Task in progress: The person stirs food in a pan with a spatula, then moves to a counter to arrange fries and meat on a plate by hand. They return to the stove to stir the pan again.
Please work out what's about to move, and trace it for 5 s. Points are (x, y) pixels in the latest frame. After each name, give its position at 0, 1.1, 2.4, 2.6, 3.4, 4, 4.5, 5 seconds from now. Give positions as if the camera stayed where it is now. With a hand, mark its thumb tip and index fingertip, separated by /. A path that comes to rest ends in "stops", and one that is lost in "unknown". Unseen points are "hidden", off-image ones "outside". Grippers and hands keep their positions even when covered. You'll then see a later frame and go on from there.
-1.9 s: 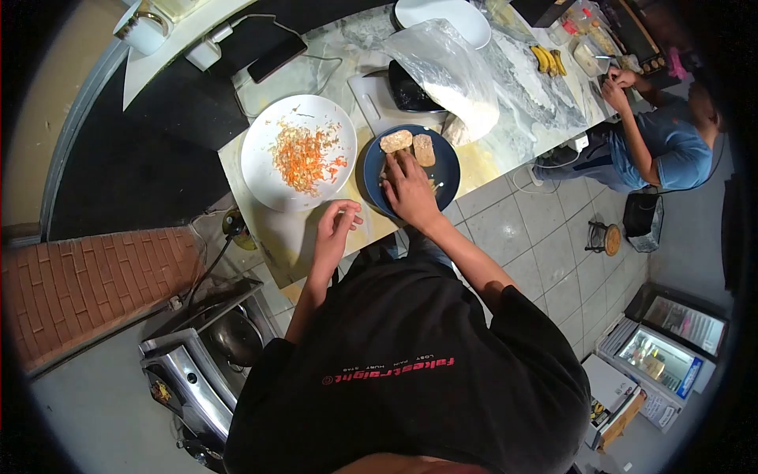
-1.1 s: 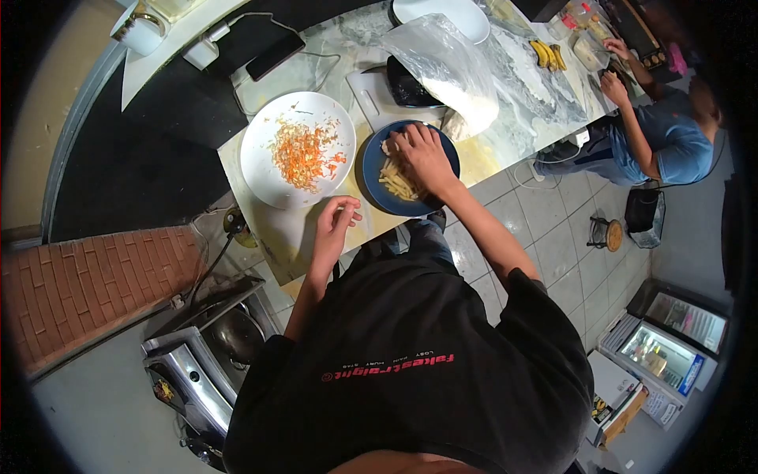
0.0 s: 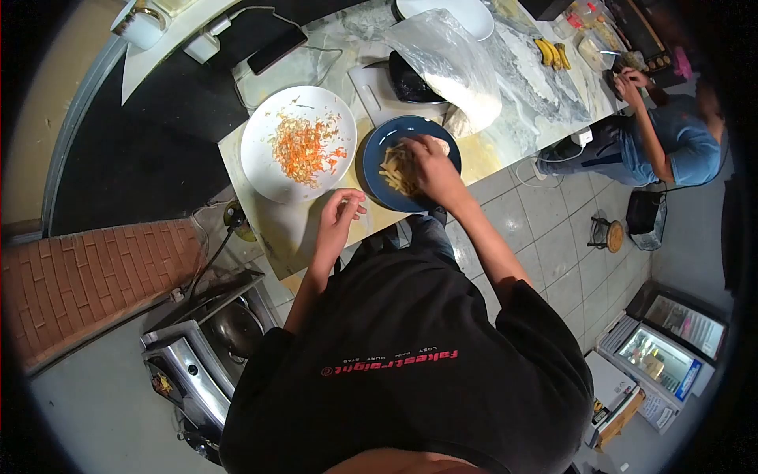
right hand: (421, 165)/(409, 140) (415, 152)/(414, 145) (467, 141)/(468, 138) (490, 167)/(492, 165) (433, 183)/(425, 166) (404, 180)/(398, 153) (391, 185)/(388, 159) (420, 188)/(436, 164)

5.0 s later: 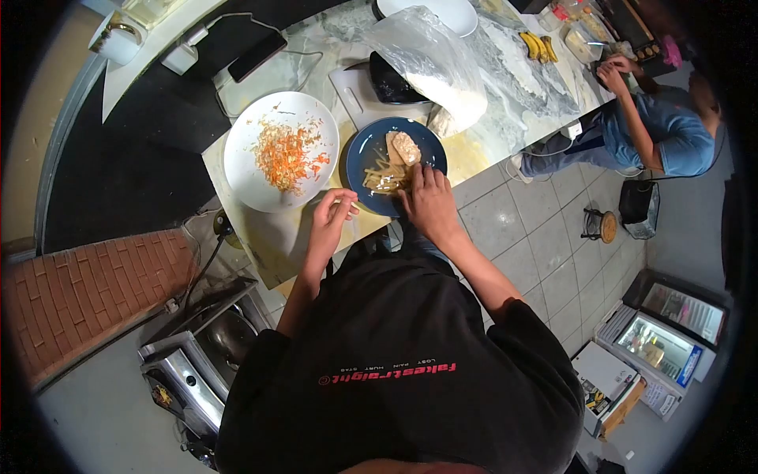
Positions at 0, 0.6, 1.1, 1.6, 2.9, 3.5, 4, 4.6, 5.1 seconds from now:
bunch of french fries: (385, 177) (377, 181) (372, 182) (374, 186) (375, 185) (370, 186) (367, 187) (360, 187) (355, 187)
tan meat patty: (396, 148) (387, 152) (381, 154) (378, 154) (376, 152) (382, 155) stops
right hand: (405, 191)/(421, 166) (380, 196)/(388, 165) (383, 197)/(380, 175) (381, 198)/(376, 179) (378, 196)/(390, 174) (378, 203)/(375, 181) (371, 199)/(374, 180) (358, 197)/(369, 172) (352, 194)/(364, 188)

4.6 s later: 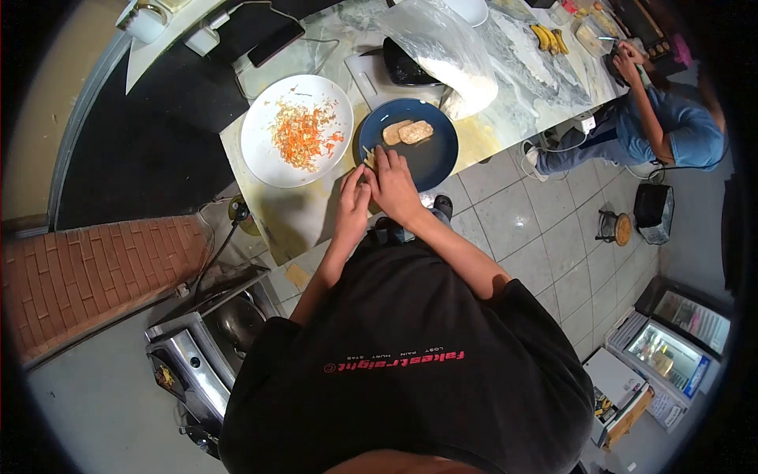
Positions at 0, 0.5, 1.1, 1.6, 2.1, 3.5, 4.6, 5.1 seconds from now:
bunch of french fries: (372, 160) (367, 161) (366, 159) (370, 154) (406, 139) (409, 130) (410, 138) (411, 146)
left hand: (367, 185)/(361, 166) (353, 177)/(358, 168) (355, 175)/(360, 165) (359, 173)/(360, 162) (356, 170)/(352, 159) (418, 156)/(414, 145) (417, 160)/(410, 145) (399, 162)/(392, 147)
right hand: (370, 171)/(381, 149) (364, 170)/(376, 164) (364, 165)/(378, 163) (368, 157)/(381, 161) (404, 114)/(397, 132) (410, 115)/(395, 115) (412, 118)/(401, 116) (414, 117)/(414, 128)

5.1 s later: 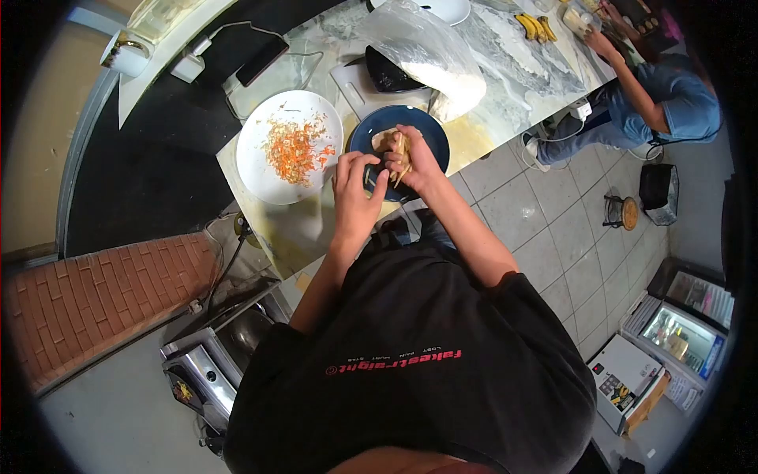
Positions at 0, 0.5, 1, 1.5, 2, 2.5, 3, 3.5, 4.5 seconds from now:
bunch of french fries: (400, 154) (398, 148) (400, 155) (397, 154) (399, 155) (401, 173) (416, 160) (423, 161) (401, 170)
left hand: (386, 173)/(378, 160) (390, 180)/(384, 166) (388, 181)/(380, 173) (391, 183)/(386, 179) (393, 160)/(389, 154) (387, 169)/(385, 163) (380, 175)/(372, 158) (368, 197)/(372, 186) (394, 164)/(395, 157)
right hand: (401, 125)/(401, 136) (400, 116)/(393, 125) (398, 124)/(398, 136) (400, 120)/(396, 136) (398, 126)/(391, 137) (386, 139)/(377, 152) (411, 131)/(410, 143) (420, 135)/(417, 144) (400, 141)/(390, 148)

